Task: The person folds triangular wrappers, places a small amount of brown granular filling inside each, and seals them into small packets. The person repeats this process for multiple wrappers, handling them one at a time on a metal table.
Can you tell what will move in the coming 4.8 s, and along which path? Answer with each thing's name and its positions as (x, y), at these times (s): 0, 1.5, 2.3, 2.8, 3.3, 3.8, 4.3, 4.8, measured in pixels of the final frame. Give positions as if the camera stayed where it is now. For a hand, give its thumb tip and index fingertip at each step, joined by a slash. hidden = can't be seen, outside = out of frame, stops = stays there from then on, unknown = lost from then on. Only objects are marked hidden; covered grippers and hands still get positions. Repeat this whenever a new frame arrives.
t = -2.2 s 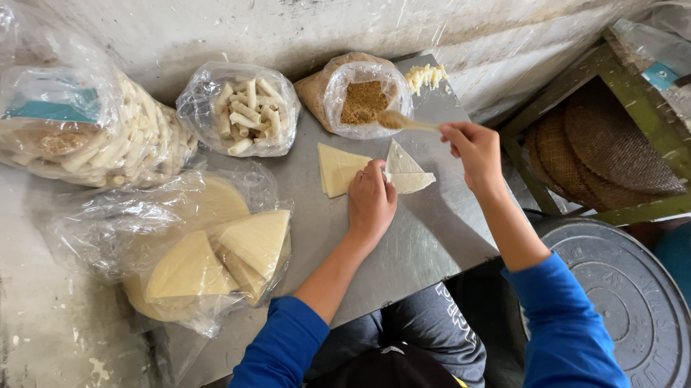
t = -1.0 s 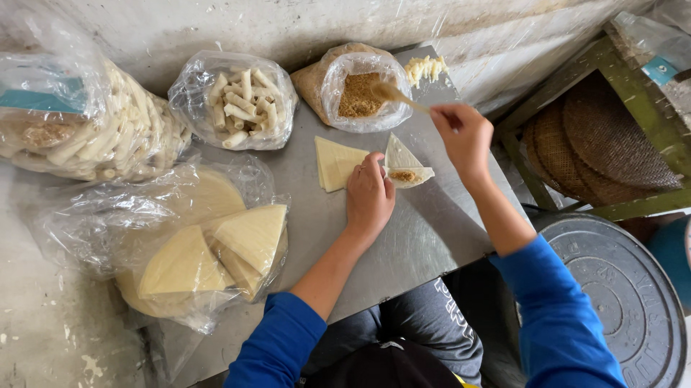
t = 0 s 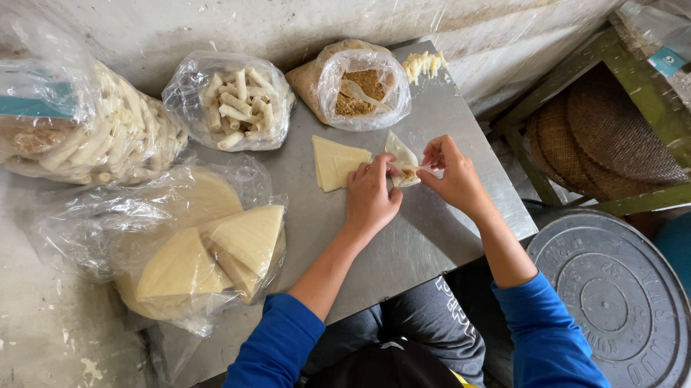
thin triangular pastry wrapper: (403, 165) (398, 161) (397, 160) (395, 160) (394, 157) (391, 154) (391, 155) (392, 139)
left hand: (394, 189)/(393, 159) (393, 173)/(386, 163) (392, 171)/(388, 170) (391, 174)/(390, 171) (392, 167)/(386, 168) (387, 171)/(388, 166) (382, 168)/(385, 157) (371, 166)/(364, 141)
right hand: (419, 173)/(429, 154) (415, 185)/(408, 170) (406, 165)/(416, 159) (404, 172)/(400, 167) (405, 166)/(402, 160) (398, 164)/(395, 159) (421, 174)/(400, 156) (416, 140)/(397, 126)

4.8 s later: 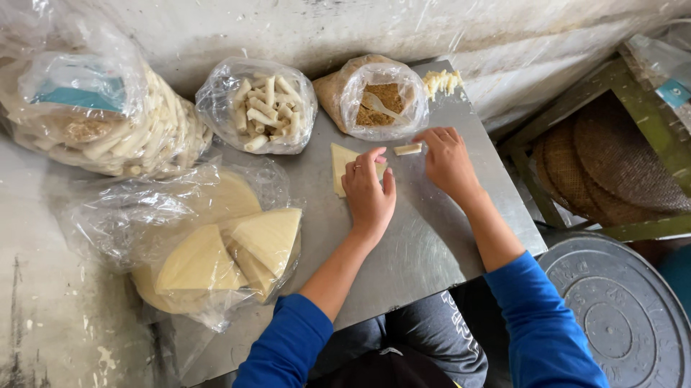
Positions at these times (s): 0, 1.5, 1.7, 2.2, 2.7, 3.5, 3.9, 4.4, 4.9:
small torn piece of pastry wrapper: hidden hidden hidden (391, 136) (400, 132) (402, 144) (440, 116) (408, 191) (393, 182)
thin triangular pastry wrapper: hidden (349, 162) (349, 162) (349, 162) (366, 162) (363, 159) (419, 195) (415, 200) (415, 200)
left hand: (388, 174)/(383, 149) (371, 167)/(364, 157) (415, 183)/(410, 175) (373, 155)/(363, 149) (370, 170)/(365, 169) (336, 146)/(337, 149) (414, 179)/(406, 168) (390, 189)/(381, 181) (388, 179)/(371, 166)
right hand: (432, 150)/(414, 137) (372, 180)/(364, 167) (370, 182)/(363, 175) (407, 124)/(398, 124) (412, 120)/(404, 121) (421, 123)/(405, 126) (454, 98)/(441, 100) (404, 201)/(392, 189) (393, 190)/(393, 176)

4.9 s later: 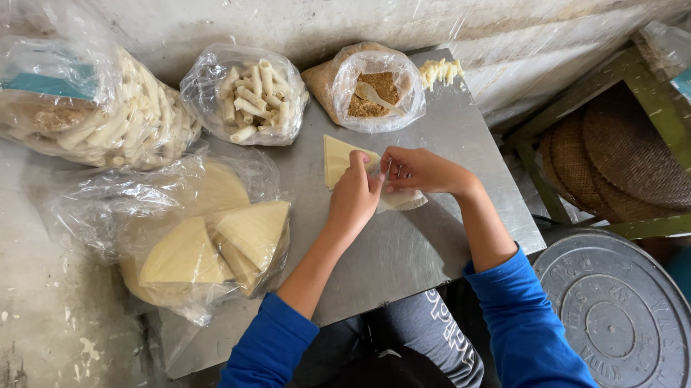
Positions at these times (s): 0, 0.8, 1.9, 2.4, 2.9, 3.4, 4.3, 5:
small torn piece of pastry wrapper: (387, 178) (391, 169) (391, 174) (393, 168) (407, 181) (407, 183) (403, 184) (401, 186)
thin triangular pastry wrapper: (401, 197) (401, 197) (401, 197) (401, 197) (414, 189) (412, 190) (406, 190) (405, 192)
left hand: (381, 175)/(364, 161) (381, 180)/(374, 164) (383, 166)/(369, 149) (381, 164)/(369, 153) (395, 190)/(386, 166) (390, 190)/(388, 183) (388, 189)/(379, 177) (394, 200)/(379, 178)
right hand: (385, 186)/(386, 172) (448, 94)/(431, 77) (406, 173)/(403, 127) (407, 166)/(412, 105) (421, 160)/(410, 144) (413, 166)/(398, 158) (434, 176)/(396, 159) (428, 175)/(392, 159)

